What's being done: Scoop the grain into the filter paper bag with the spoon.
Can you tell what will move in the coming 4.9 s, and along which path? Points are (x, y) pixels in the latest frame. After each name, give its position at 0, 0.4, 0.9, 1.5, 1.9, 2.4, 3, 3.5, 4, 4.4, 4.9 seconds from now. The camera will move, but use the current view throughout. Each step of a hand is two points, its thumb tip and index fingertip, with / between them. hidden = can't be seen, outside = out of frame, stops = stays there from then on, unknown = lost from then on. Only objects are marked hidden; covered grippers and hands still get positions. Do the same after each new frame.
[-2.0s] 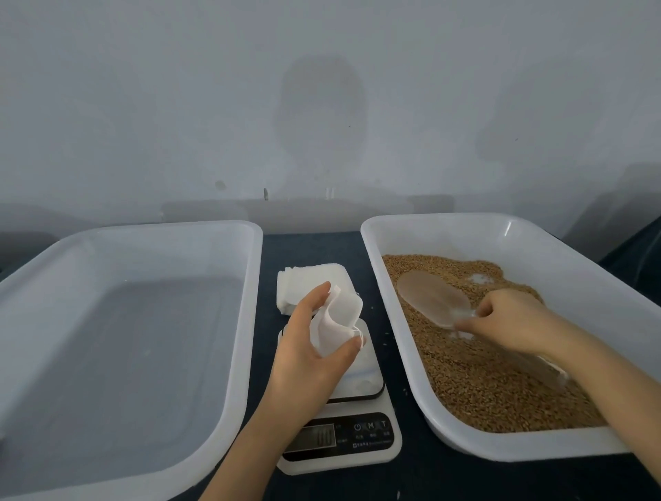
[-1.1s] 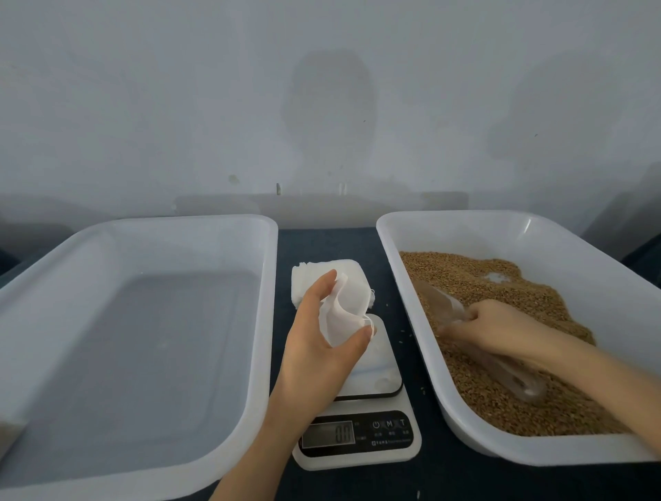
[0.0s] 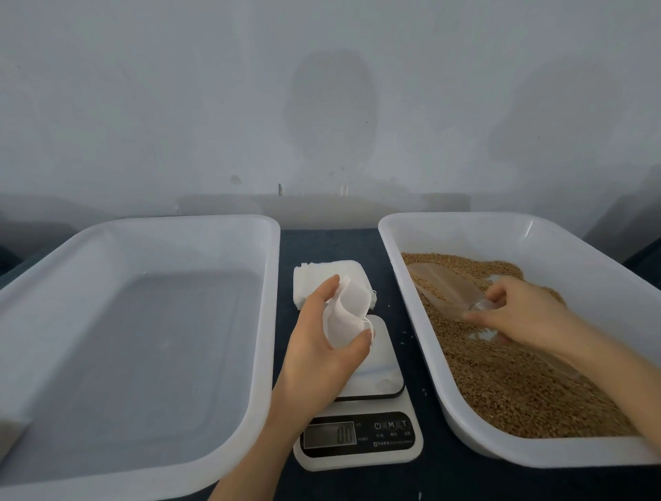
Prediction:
clear plastic scoop: (459, 295) (470, 282) (451, 267) (435, 286) (429, 288) (417, 278) (405, 267) (387, 266) (456, 264) (449, 301) (449, 307)
white filter paper bag: (347, 315) (349, 316) (349, 318) (358, 322) (360, 321) (358, 318) (354, 315) stops
left hand: (370, 331)/(341, 276) (374, 333)/(342, 274) (374, 332)/(348, 279) (384, 335)/(354, 276) (390, 335)/(358, 278) (392, 334)/(360, 287) (386, 326)/(349, 274) (381, 328)/(345, 276) (373, 324)/(346, 274) stops
right hand: (457, 319)/(477, 310) (480, 297)/(492, 281) (483, 277)/(472, 252) (469, 287)/(454, 263) (457, 283)/(446, 264) (440, 265)/(434, 248) (442, 254)/(424, 231) (427, 239)/(412, 221) (464, 277)/(484, 289) (468, 313)/(481, 330) (456, 327)/(477, 333)

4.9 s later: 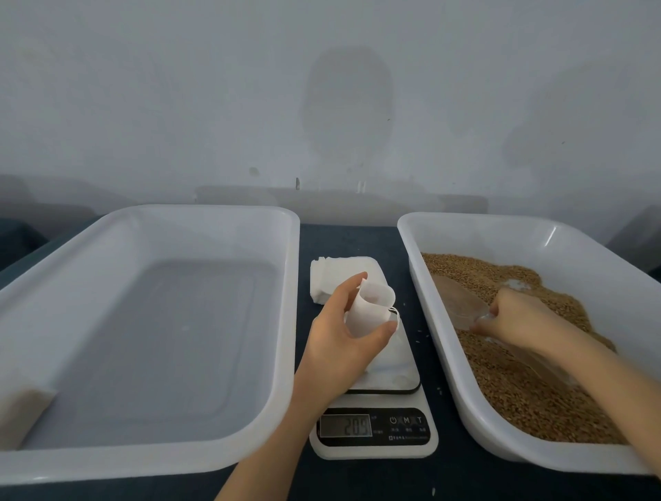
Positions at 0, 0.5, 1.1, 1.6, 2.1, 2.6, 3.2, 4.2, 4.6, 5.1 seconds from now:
clear plastic scoop: (467, 308) (481, 296) (467, 304) (478, 289) (481, 251) (440, 272) (432, 266) (484, 269) (477, 290) (471, 300)
right hand: (472, 328)/(494, 335) (502, 306)/(515, 292) (468, 319)/(490, 319) (489, 297)/(506, 299) (504, 259)/(503, 240) (469, 264)/(457, 240) (448, 245)/(434, 229) (496, 282)/(515, 285) (492, 308)/(513, 321) (482, 316)/(507, 330)

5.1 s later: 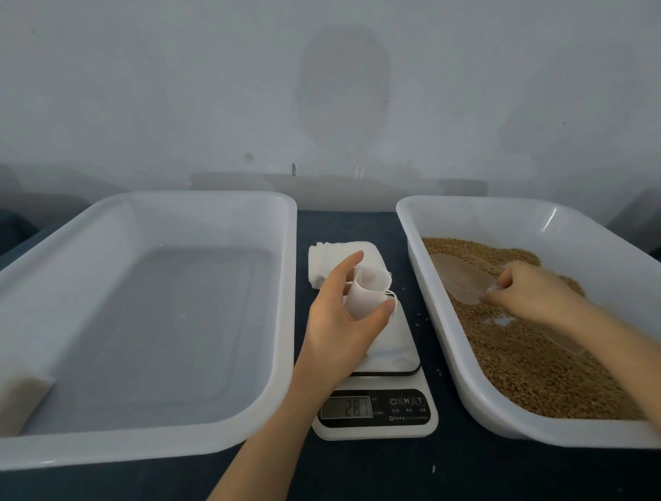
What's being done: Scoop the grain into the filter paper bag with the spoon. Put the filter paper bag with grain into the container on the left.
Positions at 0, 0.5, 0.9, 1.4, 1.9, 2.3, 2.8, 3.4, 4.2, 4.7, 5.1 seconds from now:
clear plastic scoop: (471, 283) (471, 287) (472, 293) (476, 295) (482, 299) hidden hidden hidden hidden hidden hidden
white filter paper bag: (367, 293) (367, 293) (365, 292) (363, 296) (383, 257) (374, 271) (375, 298) stops
left hand: (394, 298)/(363, 249) (391, 299)/(362, 249) (390, 297)/(360, 246) (371, 308)/(363, 250) (382, 290)/(382, 281) (371, 280)/(372, 274) (347, 288)/(356, 304) (351, 283)/(356, 283) (349, 281)/(355, 278) (348, 278)/(357, 276) (345, 276)/(351, 275)
right hand: (481, 298)/(507, 311) (480, 302)/(503, 315) (473, 280)/(487, 278) (363, 281)/(376, 297) (392, 241)/(384, 212) (381, 267)/(378, 262) (384, 288)/(392, 291) (385, 282)/(388, 285) stops

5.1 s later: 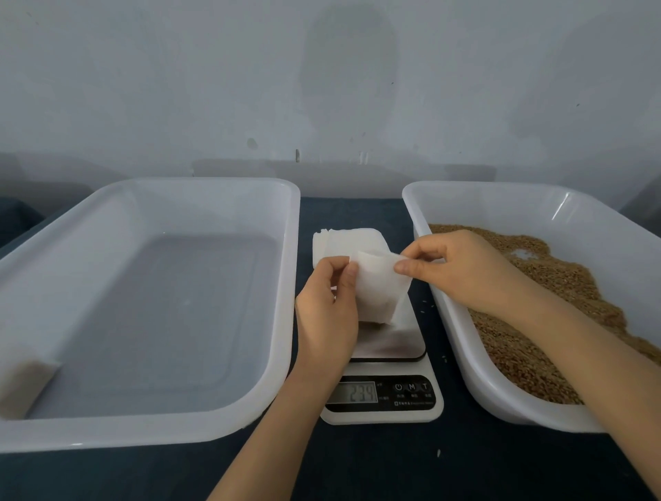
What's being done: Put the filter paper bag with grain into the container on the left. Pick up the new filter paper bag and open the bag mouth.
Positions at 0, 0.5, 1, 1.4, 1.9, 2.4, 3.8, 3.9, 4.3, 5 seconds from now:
white filter paper bag: (379, 287) (378, 287) (378, 288) (377, 287) (391, 278) (412, 267) outside (4, 384) (7, 377) (7, 377)
left hand: (350, 262)/(356, 261) (346, 262)/(352, 260) (346, 262)/(352, 260) (344, 263)/(349, 260) (389, 276)/(373, 256) (399, 257)/(388, 267) (1, 346)/outside outside (214, 243)/(215, 238) (340, 251)/(343, 253)
right hand: (392, 265)/(391, 269) (392, 265)/(392, 267) (391, 264)/(391, 268) (391, 264)/(391, 266) (402, 242)/(398, 248) (405, 263)/(386, 247) (407, 239)/(401, 239) (406, 239)/(401, 237) (410, 232)/(407, 237) (407, 232)/(404, 236)

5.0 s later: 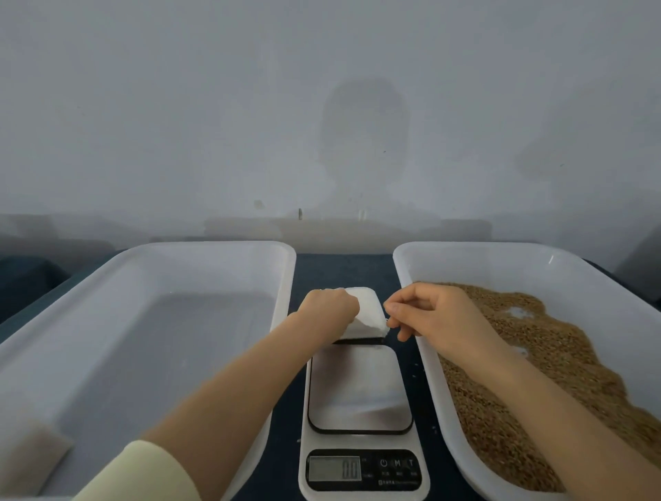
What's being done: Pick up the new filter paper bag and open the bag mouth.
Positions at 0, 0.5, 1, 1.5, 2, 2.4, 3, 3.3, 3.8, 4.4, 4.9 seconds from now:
white filter paper bag: (362, 307) (360, 307) (318, 261) (385, 348) (361, 359) (365, 353) (321, 344) (331, 341) (332, 342) (349, 326) (354, 366)
left hand: (332, 313)/(335, 314) (338, 316)/(331, 308) (313, 252)/(329, 255) (386, 350)/(403, 350) (346, 329)/(367, 326) (370, 356)/(381, 354) (361, 347)/(373, 352) (346, 345)/(358, 355) (356, 348)/(356, 345) (339, 342)/(321, 323) (396, 381)/(351, 319)
right hand: (386, 303)/(384, 307) (391, 304)/(388, 309) (391, 302)/(386, 307) (405, 275)/(384, 297) (381, 302)/(370, 306) (369, 311)/(361, 308) (352, 339)/(358, 330) (369, 334)/(361, 342) (370, 321)/(358, 327) (384, 309)/(376, 309) (375, 354)/(363, 360)

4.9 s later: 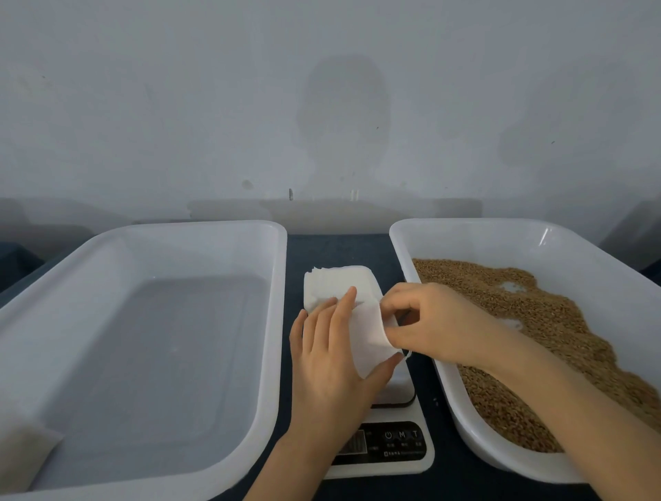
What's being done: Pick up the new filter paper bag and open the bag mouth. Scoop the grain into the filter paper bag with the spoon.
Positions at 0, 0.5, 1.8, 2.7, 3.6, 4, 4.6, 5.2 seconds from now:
clear plastic scoop: (505, 338) (505, 338) (474, 303) (471, 288) (436, 263) (425, 283) (420, 292) (421, 293)
white filter paper bag: (368, 335) (356, 328) (362, 328) (360, 327) (352, 325) (351, 324) (355, 328) (366, 334)
left hand: (400, 354)/(354, 294) (389, 339)/(350, 300) (389, 342)/(354, 301) (390, 342)/(351, 297) (383, 335)/(345, 293) (385, 335)/(344, 294) (388, 344)/(351, 299) (406, 348)/(372, 294)
right hand: (381, 328)/(369, 334) (437, 270)/(433, 277) (478, 319)/(496, 303) (457, 314)/(473, 318) (470, 273)/(461, 244) (466, 284)/(450, 261) (457, 278)/(446, 261) (481, 270)/(448, 260)

